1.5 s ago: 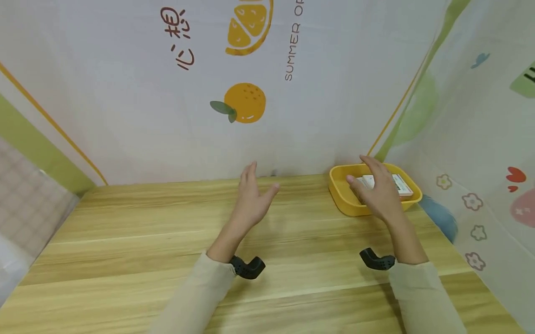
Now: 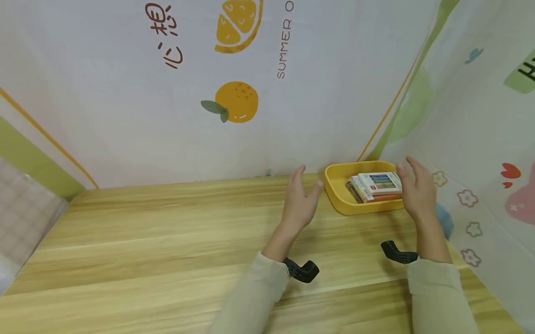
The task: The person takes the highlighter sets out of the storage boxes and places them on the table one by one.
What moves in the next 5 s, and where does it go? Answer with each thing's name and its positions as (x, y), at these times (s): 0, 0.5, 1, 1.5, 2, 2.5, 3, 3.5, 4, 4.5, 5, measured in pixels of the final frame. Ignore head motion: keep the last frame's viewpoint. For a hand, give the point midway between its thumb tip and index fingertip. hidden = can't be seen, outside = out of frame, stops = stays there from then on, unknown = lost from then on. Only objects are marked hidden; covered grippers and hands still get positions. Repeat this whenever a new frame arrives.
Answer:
yellow plastic storage box: (367, 187) (367, 187) (367, 187) (368, 187) (369, 187) (366, 187) (362, 187) (357, 186) (357, 186) (351, 187) (348, 186)
white boxed highlighter set: (381, 182) (381, 182) (381, 182) (381, 183) (380, 182) (376, 182) (375, 183) (371, 183) (370, 183) (366, 184) (363, 184)
left hand: (309, 173) (317, 185) (326, 195) (332, 198) (336, 199) (335, 197) (329, 195) (320, 190) (313, 188) (308, 185) (306, 182)
right hand: (402, 160) (409, 167) (412, 174) (411, 178) (405, 180) (407, 180) (406, 183) (399, 185) (398, 185) (394, 185) (393, 184)

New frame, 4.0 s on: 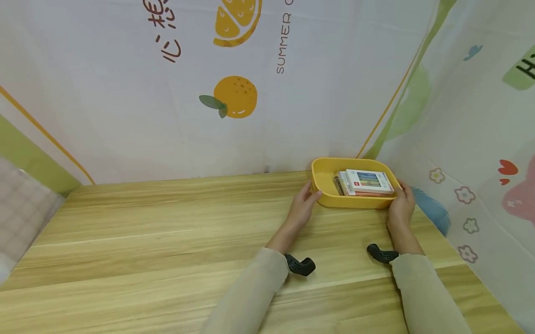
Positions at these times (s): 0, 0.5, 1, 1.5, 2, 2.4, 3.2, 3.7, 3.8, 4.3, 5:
yellow plastic storage box: (355, 183) (350, 184) (346, 183) (343, 182) (339, 183) (330, 185) (313, 186) (308, 186) (305, 186) (295, 187) (280, 186)
white boxed highlighter set: (369, 180) (364, 181) (361, 180) (358, 180) (354, 181) (345, 182) (329, 182) (325, 182) (322, 182) (311, 182) (297, 181)
left hand: (311, 185) (307, 182) (304, 179) (300, 178) (297, 179) (287, 180) (271, 182) (265, 182) (263, 182) (251, 184) (236, 185)
right hand: (396, 182) (392, 183) (391, 182) (385, 181) (381, 182) (372, 184) (355, 183) (349, 183) (346, 183) (334, 183) (320, 182)

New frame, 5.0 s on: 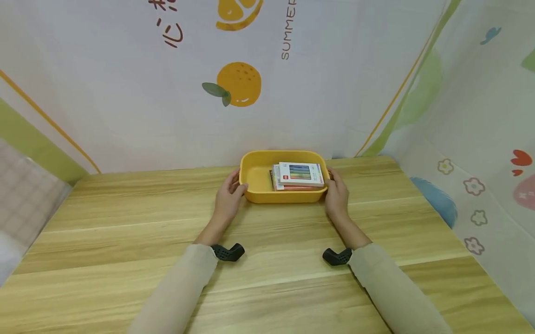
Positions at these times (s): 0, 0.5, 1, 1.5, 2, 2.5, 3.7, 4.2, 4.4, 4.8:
yellow plastic storage box: (283, 177) (274, 176) (266, 176) (260, 176) (259, 176) (257, 180) (250, 196) (248, 203) stops
white boxed highlighter set: (301, 173) (292, 172) (283, 171) (277, 171) (277, 172) (275, 176) (269, 192) (267, 197) stops
left hand: (239, 176) (229, 176) (220, 176) (214, 176) (212, 177) (210, 182) (198, 201) (194, 208) stops
right hand: (325, 173) (315, 171) (306, 170) (301, 169) (300, 170) (298, 174) (294, 191) (293, 197) (292, 199) (292, 201)

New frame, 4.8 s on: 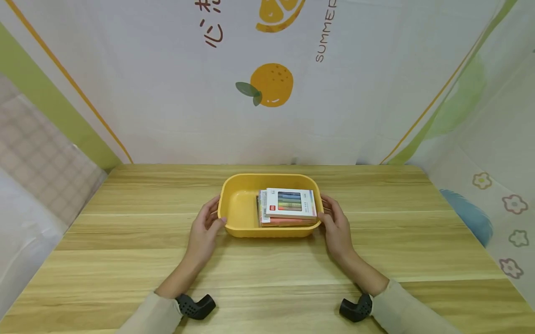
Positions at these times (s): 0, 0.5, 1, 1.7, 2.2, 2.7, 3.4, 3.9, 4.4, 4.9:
left hand: (218, 207) (218, 205) (216, 182) (260, 162) (267, 157) (278, 168) (279, 175) (281, 175) (277, 174) (276, 176)
right hand: (316, 204) (315, 202) (310, 201) (304, 209) stops

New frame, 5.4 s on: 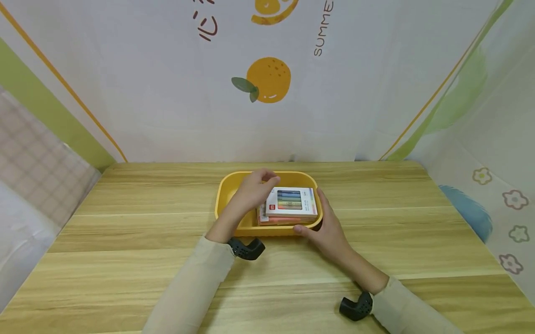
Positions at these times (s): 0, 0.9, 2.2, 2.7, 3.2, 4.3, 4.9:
left hand: (274, 177) (271, 175) (271, 174) (271, 173) (267, 173) (271, 190) (273, 192)

